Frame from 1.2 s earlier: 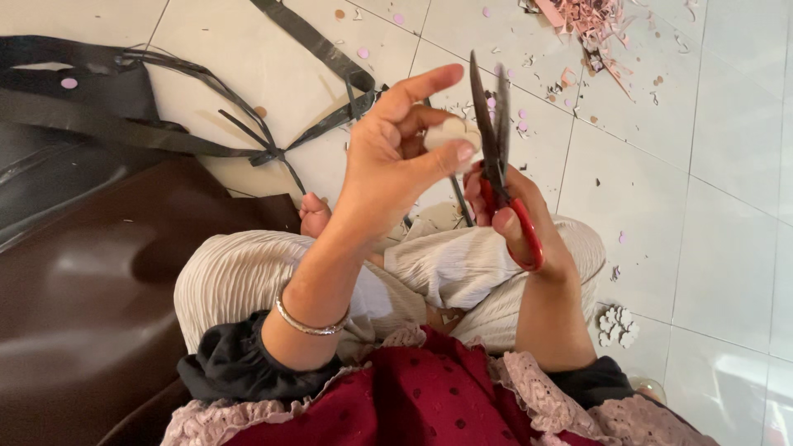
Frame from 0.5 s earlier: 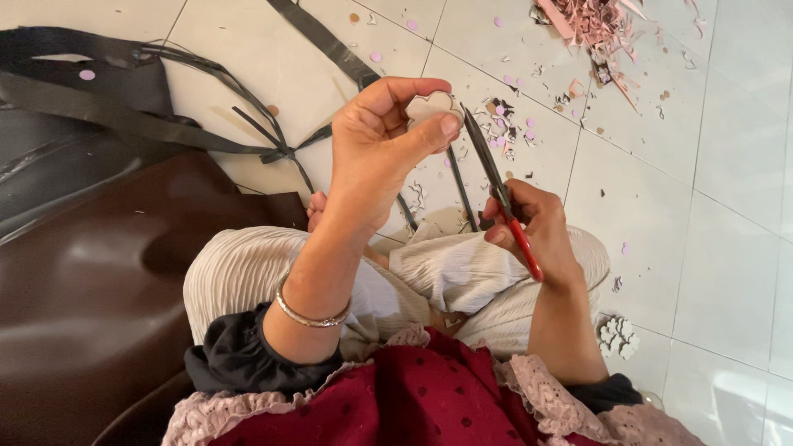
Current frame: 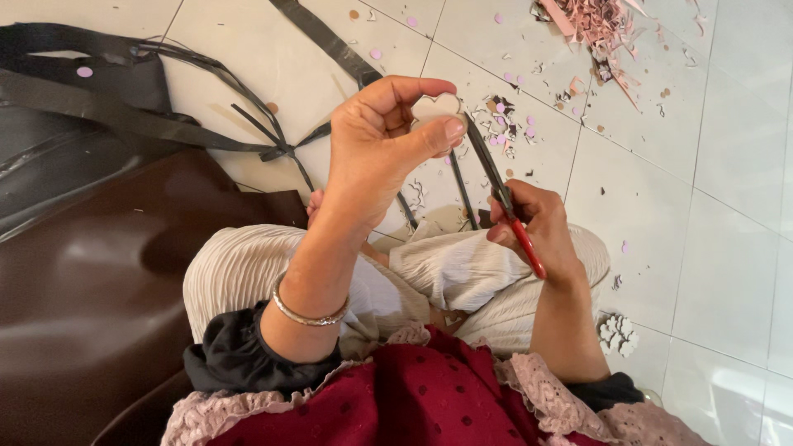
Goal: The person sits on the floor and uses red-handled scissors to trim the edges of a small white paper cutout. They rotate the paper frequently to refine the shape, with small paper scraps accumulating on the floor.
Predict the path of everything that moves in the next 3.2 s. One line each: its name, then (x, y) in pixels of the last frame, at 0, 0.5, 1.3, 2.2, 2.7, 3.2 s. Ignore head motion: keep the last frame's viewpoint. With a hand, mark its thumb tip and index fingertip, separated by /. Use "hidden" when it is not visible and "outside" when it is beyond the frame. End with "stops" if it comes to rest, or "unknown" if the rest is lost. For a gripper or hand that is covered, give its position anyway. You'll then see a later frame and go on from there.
red-handled scissors: (504, 199) (511, 207) (502, 213) (521, 213) (520, 196) (502, 201)
white flower-shaped paper cutout: (439, 116) (437, 128) (439, 127) (425, 139) (427, 123) (443, 136)
left hand: (454, 124)/(448, 90) (455, 137)/(453, 103) (453, 134)/(451, 102) (441, 150)/(442, 118) (439, 122)/(443, 100) (450, 129)/(445, 107)
right hand: (487, 234)/(500, 220) (499, 241)/(521, 231) (492, 243)/(503, 241) (508, 243)/(541, 236) (507, 232)/(522, 224) (488, 238)/(489, 223)

